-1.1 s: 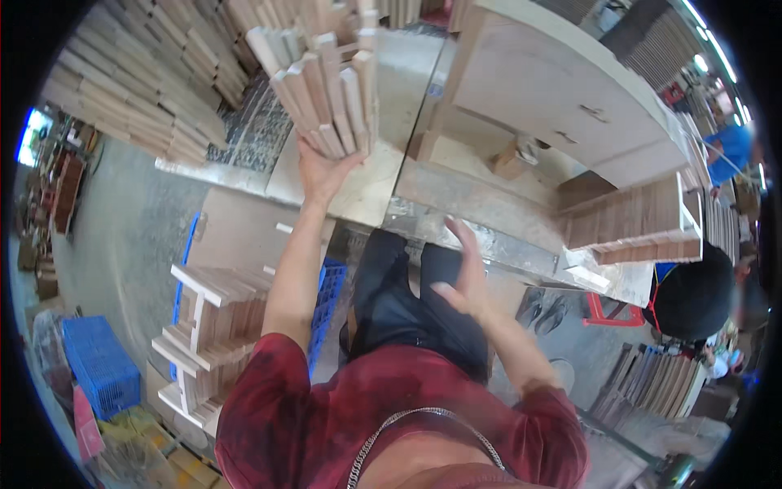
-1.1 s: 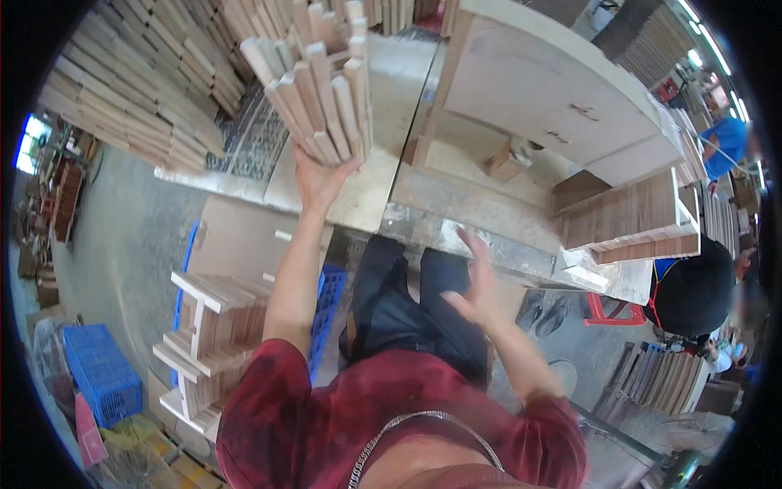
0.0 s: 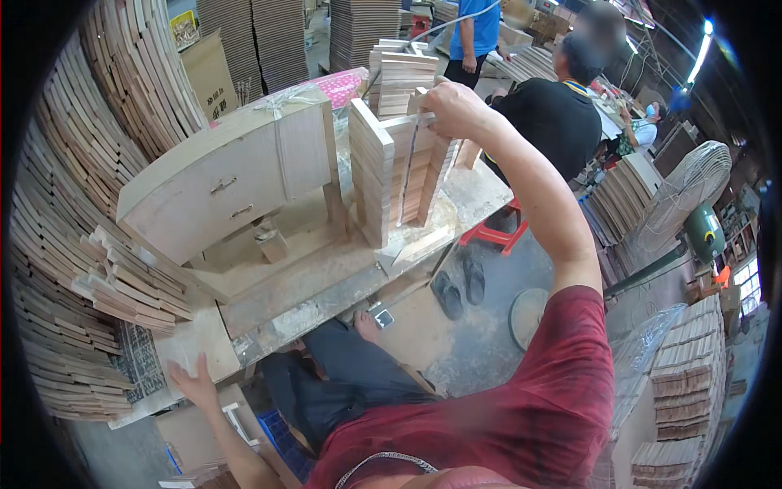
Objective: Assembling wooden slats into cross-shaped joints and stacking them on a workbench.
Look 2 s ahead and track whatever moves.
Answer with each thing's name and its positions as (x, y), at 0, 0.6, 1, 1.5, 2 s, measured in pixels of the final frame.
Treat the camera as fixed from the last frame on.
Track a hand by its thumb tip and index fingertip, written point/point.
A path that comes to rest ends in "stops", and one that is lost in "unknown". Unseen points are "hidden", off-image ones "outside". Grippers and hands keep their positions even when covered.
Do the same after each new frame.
pale wooden cross-shaped slat joint: (406, 121) (364, 294) (283, 338) (195, 357) (146, 374)
left hand: (197, 357)/(168, 359) (255, 353)/(252, 349) (252, 378)/(251, 375) (245, 463)/(242, 463) outside
right hand: (438, 117)/(431, 111) (407, 316)/(406, 301) (326, 363)/(323, 343) (233, 368)/(231, 362) (169, 387)/(177, 386)

